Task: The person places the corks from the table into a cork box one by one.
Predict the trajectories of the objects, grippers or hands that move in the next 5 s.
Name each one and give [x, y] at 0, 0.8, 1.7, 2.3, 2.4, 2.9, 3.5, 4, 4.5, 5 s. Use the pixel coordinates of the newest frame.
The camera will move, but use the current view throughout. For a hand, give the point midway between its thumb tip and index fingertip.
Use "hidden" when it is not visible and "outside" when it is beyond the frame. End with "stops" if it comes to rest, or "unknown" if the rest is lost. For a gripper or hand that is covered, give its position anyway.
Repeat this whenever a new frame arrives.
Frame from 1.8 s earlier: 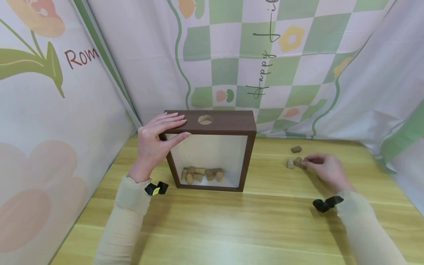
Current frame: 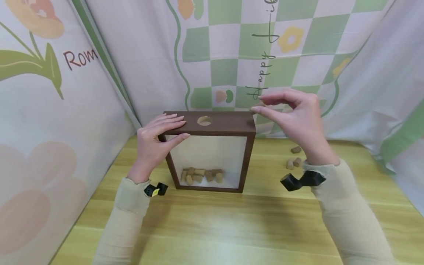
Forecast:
brown cork: [258, 105] [211, 108] hidden hidden hidden hidden hidden hidden hidden hidden
right hand: [266, 104] [215, 108] [220, 107] [263, 103] [272, 103] [299, 114] [309, 140] [307, 155] [306, 157] [305, 159]

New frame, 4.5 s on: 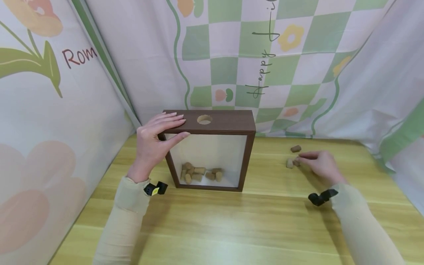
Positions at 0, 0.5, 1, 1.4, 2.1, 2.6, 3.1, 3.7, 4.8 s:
tan cork: [297, 161] [296, 162] [297, 162] [300, 153] [294, 127] [273, 109] [235, 104] [205, 114] hidden
right hand: [306, 156] [305, 158] [305, 158] [307, 150] [302, 126] [280, 108] [242, 103] [214, 110] [247, 102]

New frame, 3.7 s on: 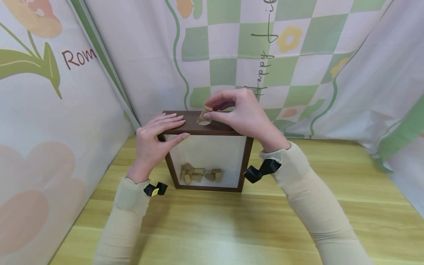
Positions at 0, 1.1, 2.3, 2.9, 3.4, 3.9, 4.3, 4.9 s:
pale beige cork: [290, 164] [290, 164] [290, 164] [290, 164] [290, 163] [290, 164] [291, 163] [290, 151]
right hand: [214, 111] [246, 103] [302, 139] [301, 159] [300, 161] [299, 162] [300, 161] [300, 149]

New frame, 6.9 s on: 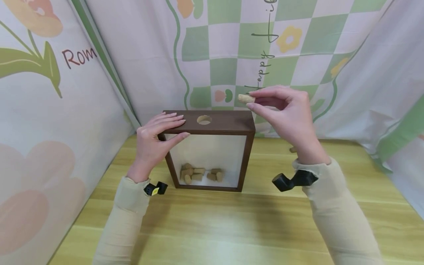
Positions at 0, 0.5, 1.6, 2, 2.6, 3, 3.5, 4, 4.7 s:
pale beige cork: [246, 99] [216, 100] hidden hidden hidden hidden hidden hidden hidden
right hand: [259, 100] [230, 99] [236, 103] [269, 104] [299, 120] [304, 137] [305, 144] [302, 146] [305, 148]

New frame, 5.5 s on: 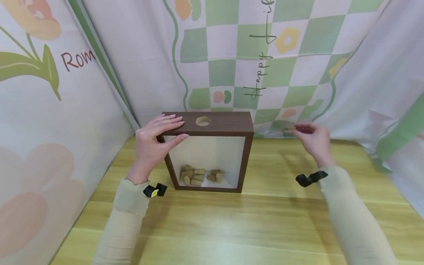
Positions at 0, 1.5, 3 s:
dark brown cork: [290, 130] [204, 115] hidden
right hand: [301, 127] [214, 111] [303, 107]

